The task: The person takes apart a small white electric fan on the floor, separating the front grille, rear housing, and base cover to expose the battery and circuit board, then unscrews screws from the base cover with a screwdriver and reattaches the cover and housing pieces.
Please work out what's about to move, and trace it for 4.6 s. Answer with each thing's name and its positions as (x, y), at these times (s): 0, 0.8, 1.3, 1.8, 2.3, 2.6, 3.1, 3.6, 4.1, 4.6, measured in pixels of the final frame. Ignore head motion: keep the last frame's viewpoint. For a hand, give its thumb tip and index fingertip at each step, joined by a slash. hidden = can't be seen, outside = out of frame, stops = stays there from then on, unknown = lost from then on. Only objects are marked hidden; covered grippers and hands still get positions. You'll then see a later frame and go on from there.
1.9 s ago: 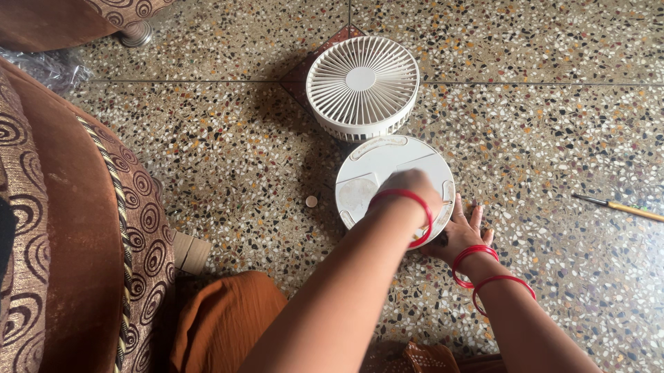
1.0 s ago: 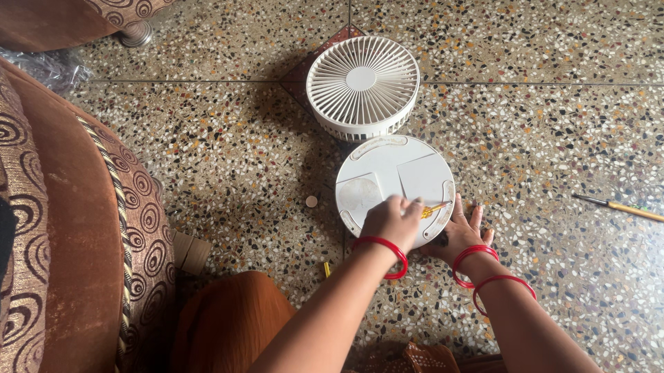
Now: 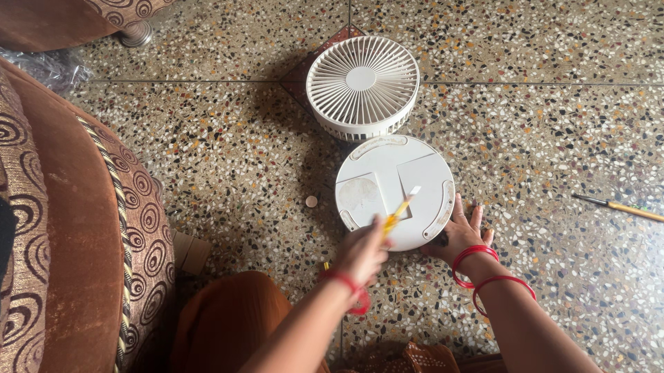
white folding electric fan: (378, 133) (379, 133) (374, 126) (347, 186) (347, 195) (347, 194) (360, 185) (371, 171) (374, 183) (369, 197)
white notched base cover: (413, 212) (399, 220) (400, 202) hidden hidden hidden hidden hidden hidden hidden
amber-handled tester screwdriver: (394, 219) (294, 208) (302, 212) (259, 217) (250, 228) (246, 223) (242, 221) (325, 233) (336, 239) hidden
left hand: (377, 217)/(393, 247) (299, 214)/(314, 235) (324, 226)/(320, 236) (285, 211)/(286, 215) (297, 219)/(280, 216) (299, 222)/(277, 215) (299, 228)/(278, 219) (365, 251)/(340, 239) (369, 257)/(347, 235) (336, 229)/(314, 231)
right hand: (420, 256)/(428, 208) (437, 200)/(459, 210) (420, 193)/(458, 171) (420, 262)/(418, 242) (394, 263)/(416, 228) (379, 261)/(428, 211) (358, 218)/(381, 188) (373, 212)/(395, 180) (370, 219)/(394, 189) (366, 226)/(386, 194)

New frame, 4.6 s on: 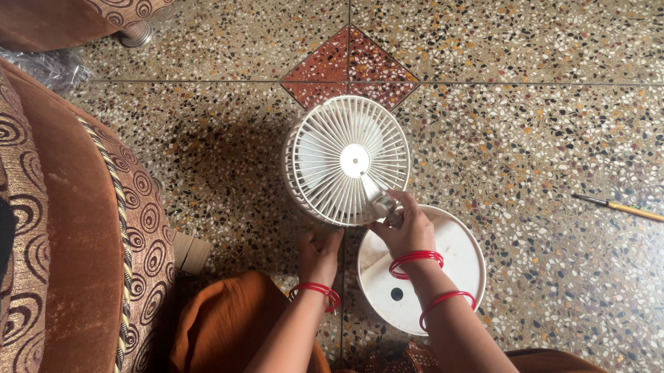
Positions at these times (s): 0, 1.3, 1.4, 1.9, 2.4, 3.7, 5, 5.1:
white folding electric fan: (373, 197) (361, 181) (363, 172) (436, 135) (448, 150) (492, 188) stops
white notched base cover: hidden (385, 311) (385, 311) (400, 309) (391, 303) (375, 295) (379, 259) (378, 240)
blue battery pack: hidden hidden hidden (436, 278) (436, 278) (413, 290) (467, 248) (467, 246)
left hand: (340, 229)/(318, 231) (329, 212)/(350, 218) (324, 210)/(347, 213) (378, 288)/(365, 267) (357, 252)/(342, 235) (345, 250)/(338, 249) (353, 222)/(346, 216) (350, 208)/(345, 199)
right hand: (370, 225)/(390, 194) (394, 279)/(362, 223) (392, 269)/(376, 212) (497, 194)/(506, 162) (489, 218)/(491, 207) (416, 320)/(406, 257) (424, 280)/(432, 247) (425, 282)/(434, 243)

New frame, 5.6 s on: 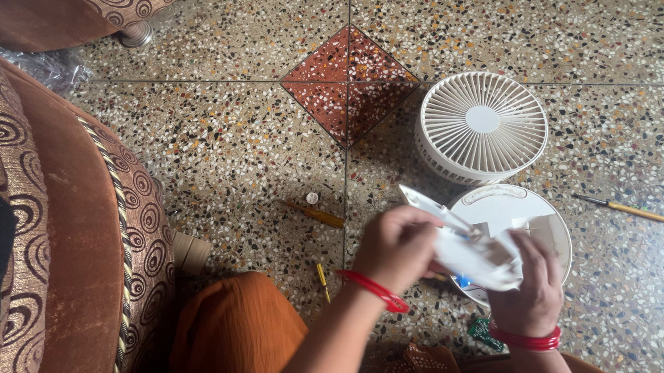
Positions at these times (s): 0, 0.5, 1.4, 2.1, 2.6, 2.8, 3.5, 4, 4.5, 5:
white folding electric fan: (492, 189) (492, 189) (452, 174) (454, 161) stops
white notched base cover: (469, 249) (507, 247) (452, 257) (462, 255) (462, 235) (441, 211) (441, 209) (448, 216) (455, 255) (451, 257)
green circuit board: (482, 332) (482, 332) (482, 332) (482, 332) (482, 332) (452, 327) (466, 237) hidden hidden hidden
left hand: (435, 222)/(444, 229) (477, 239)/(443, 198) (409, 254)/(377, 212) (446, 275)/(428, 245) (466, 275)/(449, 219) (443, 254)/(417, 204) (447, 247)/(420, 200) (455, 262)/(431, 210) (436, 252)/(426, 217) (409, 256)/(384, 220)
right hand: (485, 261)/(518, 233) (524, 268)/(540, 284) (495, 260)/(514, 236) (516, 253)/(529, 234) (478, 288)/(478, 276) (449, 316)/(437, 288) (479, 268)/(484, 256) (466, 261)/(466, 257) (490, 253)/(504, 234) (492, 254)/(508, 235)

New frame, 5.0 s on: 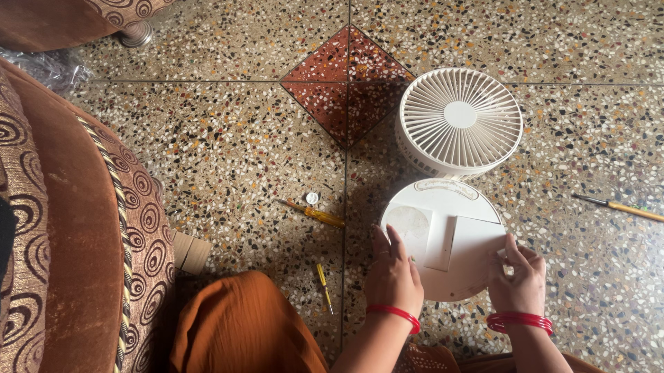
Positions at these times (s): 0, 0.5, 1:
left hand: (409, 258)/(384, 222) (409, 259)/(377, 222) (404, 243)/(416, 204)
right hand: (492, 256)/(509, 237) (486, 249)/(508, 230) (460, 251)/(467, 226)

